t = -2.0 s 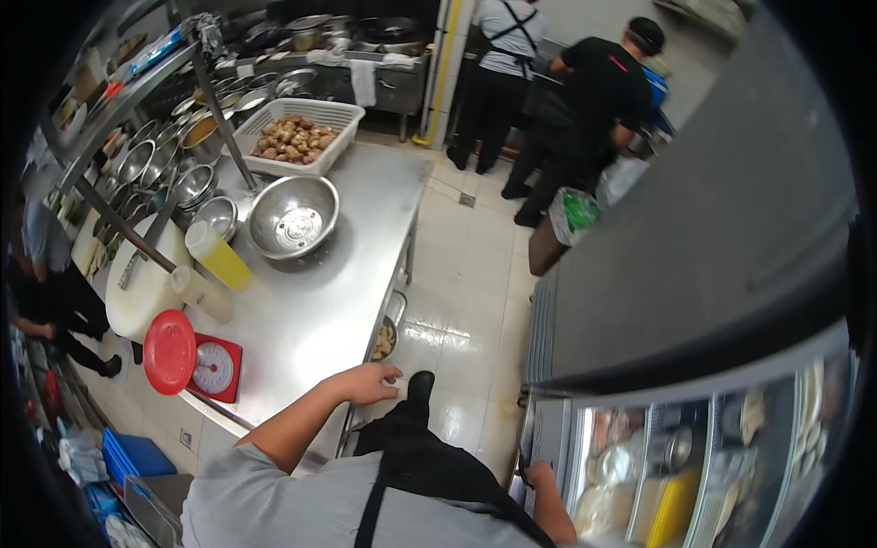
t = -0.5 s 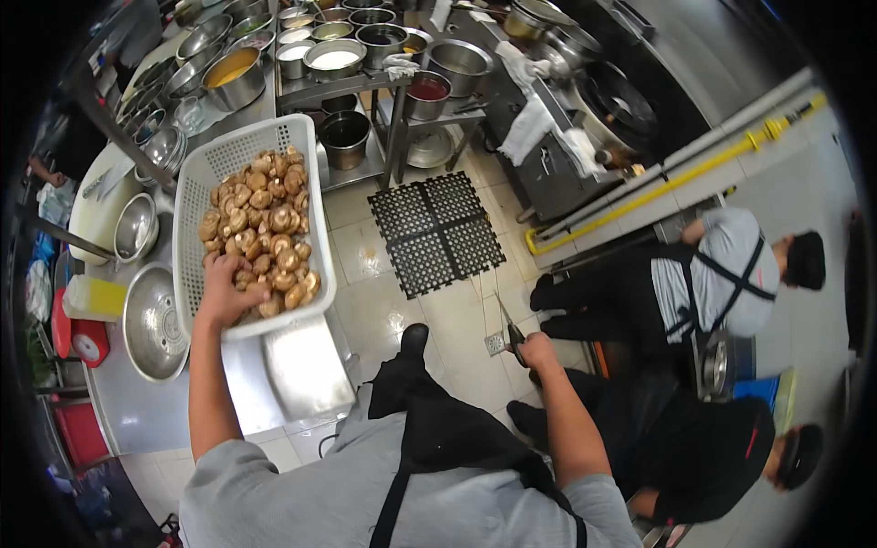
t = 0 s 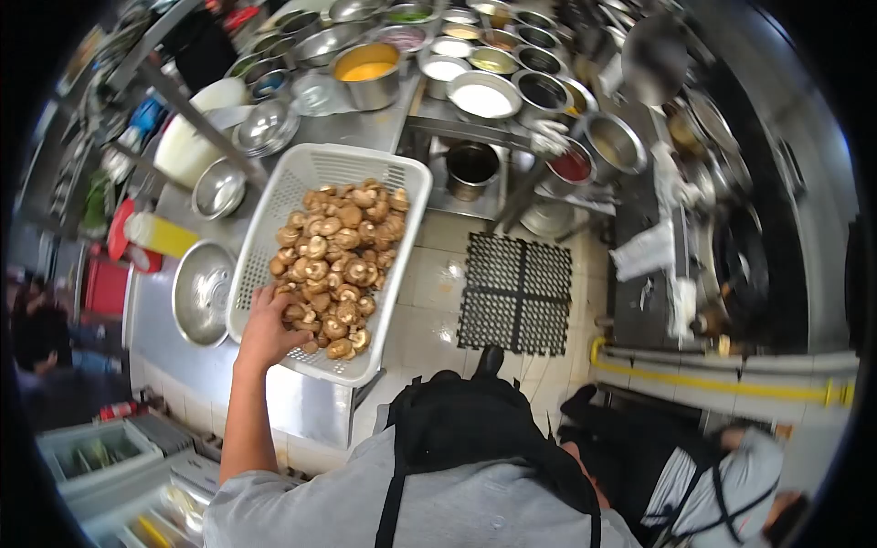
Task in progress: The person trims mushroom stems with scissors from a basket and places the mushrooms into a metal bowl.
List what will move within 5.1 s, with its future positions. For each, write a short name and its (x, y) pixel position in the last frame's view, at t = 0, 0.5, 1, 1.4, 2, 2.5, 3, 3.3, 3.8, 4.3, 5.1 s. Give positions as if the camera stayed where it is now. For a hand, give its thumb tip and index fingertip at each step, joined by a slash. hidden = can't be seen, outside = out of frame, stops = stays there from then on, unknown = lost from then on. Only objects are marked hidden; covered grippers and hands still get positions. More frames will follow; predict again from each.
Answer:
black-handled scissors: (533, 350) (537, 228) (386, 147) (400, 150) (406, 147) (425, 223) (378, 242) (399, 271) (343, 311) (344, 313) (360, 309)
white plastic basket of mushrooms: (332, 260) (328, 259) (333, 262) (342, 246) (334, 242) (320, 256) stops
perforated metal bowl: (206, 293) (206, 293) (203, 294) (201, 333) (240, 375) stops
brown mushroom: hidden hidden hidden hidden hidden hidden hidden (269, 302) (262, 310) (277, 319) (282, 325)
left hand: (304, 339)/(294, 301) (266, 328)/(221, 326) (206, 319)/(196, 324) (207, 380)/(182, 379) (218, 407)/(195, 402) (252, 308)/(243, 295) (337, 315)/(334, 296) (284, 301)/(277, 281) (276, 314)/(265, 302) (279, 320)/(279, 320) (272, 326)/(277, 310)
right hand: (542, 451)/(554, 450) (547, 248)/(553, 245) (386, 171)/(400, 162) (408, 180)/(412, 166) (403, 175)/(425, 168) (425, 245)/(439, 236) (391, 272)/(415, 262) (399, 293)/(418, 288) (366, 333)/(386, 305) (373, 330)/(383, 305) (378, 334)/(410, 311)

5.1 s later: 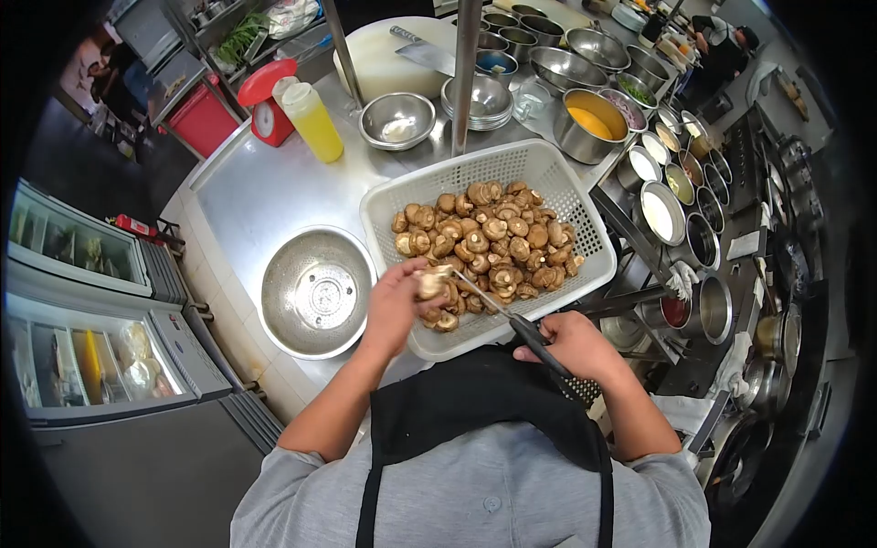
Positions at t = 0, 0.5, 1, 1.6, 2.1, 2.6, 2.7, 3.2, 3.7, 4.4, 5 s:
black-handled scissors: (515, 321) (530, 312) (528, 305) (502, 298) (491, 303) (509, 302) (513, 299) (534, 292) (532, 298) (488, 318) (499, 320)
brown mushroom: (433, 284) (419, 251) (416, 255) (413, 261) (407, 275) (387, 272) (391, 268) (349, 293) (314, 314) stops
brown mushroom: hidden hidden hidden (438, 247) (434, 262) (406, 268) (408, 272) (365, 273) (329, 274) stops
brown mushroom: hidden hidden hidden hidden hidden hidden hidden hidden (428, 247) (426, 281) (430, 277)
left hand: (415, 276)/(427, 265) (437, 257)/(420, 245) (413, 242)/(415, 231) (438, 253)/(439, 243) (433, 270)/(435, 259) (411, 269)/(414, 260) (421, 271)/(410, 265) (355, 262)/(342, 248) (425, 268)/(413, 235) (426, 301)/(438, 274) (421, 284)/(434, 272)
right hand: (521, 354)/(554, 350) (526, 344)/(554, 347) (527, 338)/(555, 343) (522, 336)/(540, 322) (505, 343)/(536, 330) (505, 342)/(532, 345) (508, 336)/(534, 340) (524, 324)/(551, 332) (529, 336)/(559, 340) (513, 349)/(529, 331) (522, 350)/(539, 332)

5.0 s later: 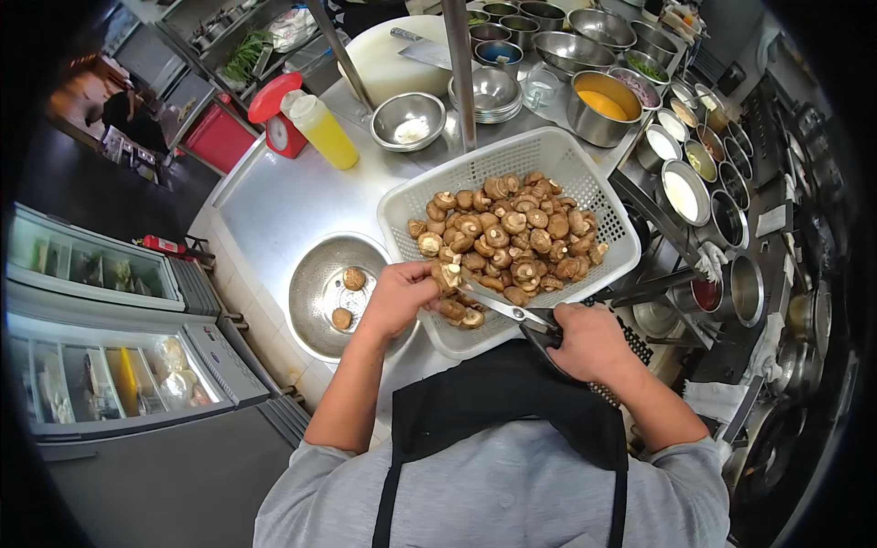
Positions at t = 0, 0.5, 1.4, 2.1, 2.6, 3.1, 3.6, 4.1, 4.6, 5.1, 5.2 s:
black-handled scissors: (521, 315) (513, 314) (544, 296) (531, 297) (558, 288) (525, 291) (511, 308) (526, 315) (547, 296) (559, 288) (559, 291)
brown mushroom: (448, 277) (451, 276) hidden hidden hidden (447, 288) (432, 298) (419, 308) hidden hidden hidden
brown mushroom: hidden hidden hidden hidden (445, 233) (450, 251) (450, 273) (443, 289) hidden hidden hidden
left hand: (439, 284)/(452, 271) (435, 288)/(457, 283) (440, 198)/(429, 205) (445, 217)/(444, 201) (444, 241)/(449, 223) (437, 255)/(451, 255) (447, 276)/(455, 289) (430, 287)/(449, 281) (374, 252)/(367, 237) (462, 211)/(463, 202) (448, 207)/(458, 204)
right hand: (546, 345)/(562, 325) (524, 349)/(558, 330) (543, 334)/(567, 329) (533, 339)/(564, 333) (556, 333)/(584, 325) (553, 328)/(572, 307) (540, 341)/(556, 318) (539, 355)/(572, 340) (547, 333)/(575, 332) (561, 332)/(588, 326) (562, 334)/(588, 327)

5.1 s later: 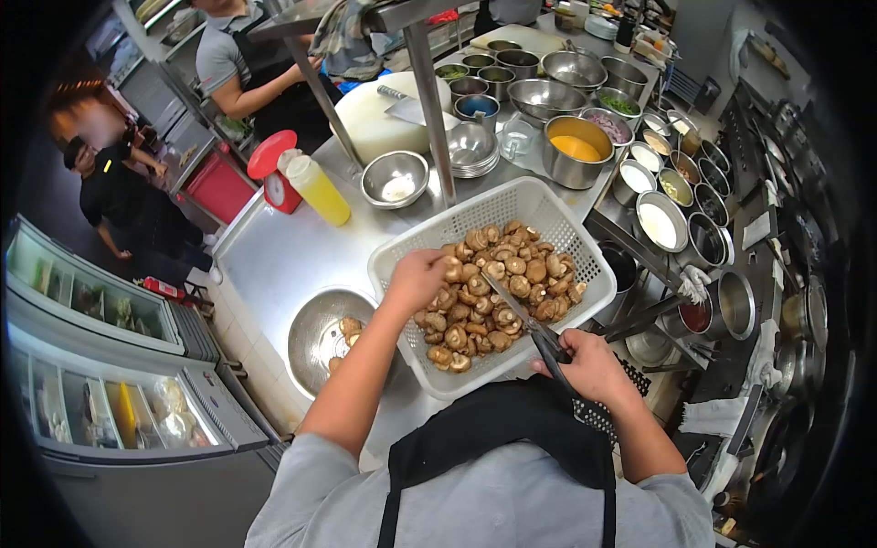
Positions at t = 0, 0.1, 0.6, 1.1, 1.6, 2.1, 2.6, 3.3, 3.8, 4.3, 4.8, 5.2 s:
black-handled scissors: (533, 327) (533, 331) (497, 336) (529, 336) (529, 334) (530, 334) (542, 322) (558, 334) (508, 338) (488, 344) (493, 343) (497, 339)
brown mushroom: (449, 267) (439, 265) (442, 296) (417, 312) hidden hidden hidden hidden hidden hidden hidden hidden
brown mushroom: hidden hidden hidden hidden hidden hidden hidden (474, 266) (449, 289) (441, 300) stops
left hand: (443, 264)/(444, 255) (430, 261)/(440, 257) (438, 295)/(449, 289) (416, 298)/(428, 298) (431, 292)/(439, 279) (434, 307)/(429, 290) (444, 281)/(443, 276) (482, 266)/(483, 253) (442, 295)/(443, 273) (437, 307)/(437, 284) (426, 307)/(434, 290) (437, 309)/(442, 293)
right hand: (536, 367)/(564, 360) (537, 369)/(565, 361) (517, 369)/(536, 356) (523, 372)/(554, 375) (528, 368)/(560, 368) (530, 368)/(560, 368) (541, 356)/(571, 355) (554, 367)/(581, 369) (510, 375)/(547, 364) (491, 380)/(529, 367) (520, 371)/(537, 353) (520, 371)/(539, 358)

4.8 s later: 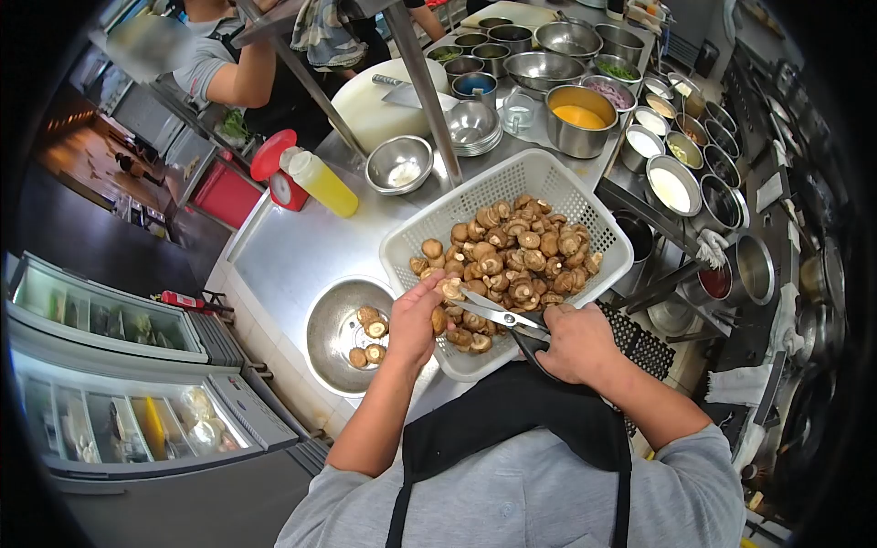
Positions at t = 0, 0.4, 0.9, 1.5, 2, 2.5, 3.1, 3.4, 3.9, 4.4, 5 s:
black-handled scissors: (511, 321) (515, 316) (533, 325) (539, 311) (534, 310) (523, 321) (546, 320) (562, 292) (585, 293) (536, 312) (521, 320)
brown mushroom: hidden hidden hidden hidden (461, 254) (466, 287) (361, 300) hidden hidden hidden hidden
brown mushroom: hidden hidden hidden hidden hidden hidden hidden hidden (487, 217) (458, 263) (465, 286)
left hand: (439, 289)/(447, 271) (451, 289)/(455, 273) (460, 288)/(463, 277) (435, 254)/(432, 251) (459, 262)/(468, 262) (473, 290)/(479, 305) (362, 308)/(358, 300) (376, 287)/(359, 266) (495, 225)/(477, 217) (458, 278)/(452, 245) (468, 300)/(440, 258)
right hand: (540, 347)/(557, 328) (541, 347)/(559, 333) (539, 358)/(573, 346) (540, 345)/(572, 342) (542, 349)/(575, 337) (536, 353)/(561, 336) (545, 353)/(576, 350) (557, 325)/(583, 331) (576, 324)/(592, 332) (541, 347)/(573, 338) (537, 352)/(564, 337)

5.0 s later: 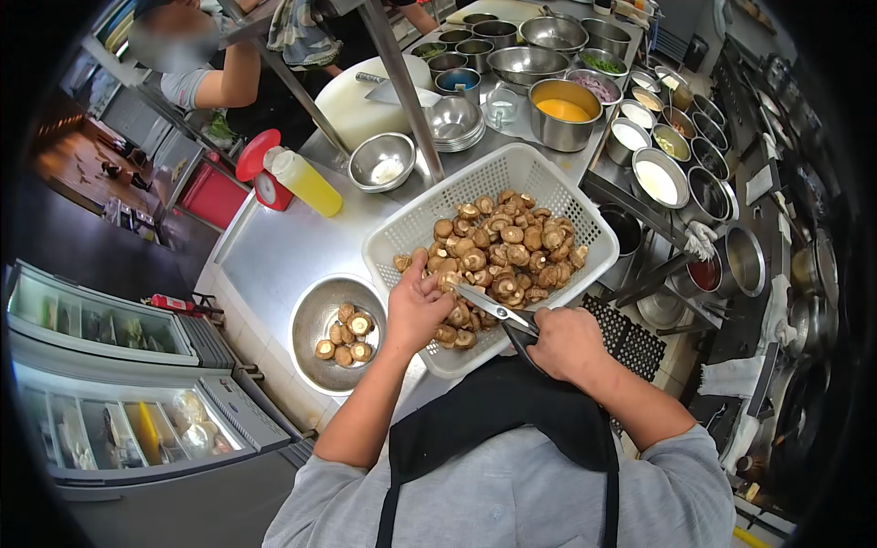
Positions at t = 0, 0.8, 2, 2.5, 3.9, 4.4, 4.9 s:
black-handled scissors: (504, 315) (533, 305) (506, 313) (565, 303) (506, 306) (497, 318) (506, 320)
brown mushroom: hidden hidden (450, 285) (341, 307) hidden hidden hidden
left hand: (450, 296)/(422, 254) (448, 273)/(438, 269) (440, 272)/(454, 285) (331, 297)/(334, 295) (423, 265)/(447, 259) (421, 278)/(443, 277) (419, 269)/(440, 272)
right hand: (521, 347)/(549, 332) (539, 339)/(569, 337) (533, 347)/(550, 331) (558, 339)/(584, 339) (530, 340)/(550, 322) (517, 346)/(538, 332) (515, 352)/(549, 339)

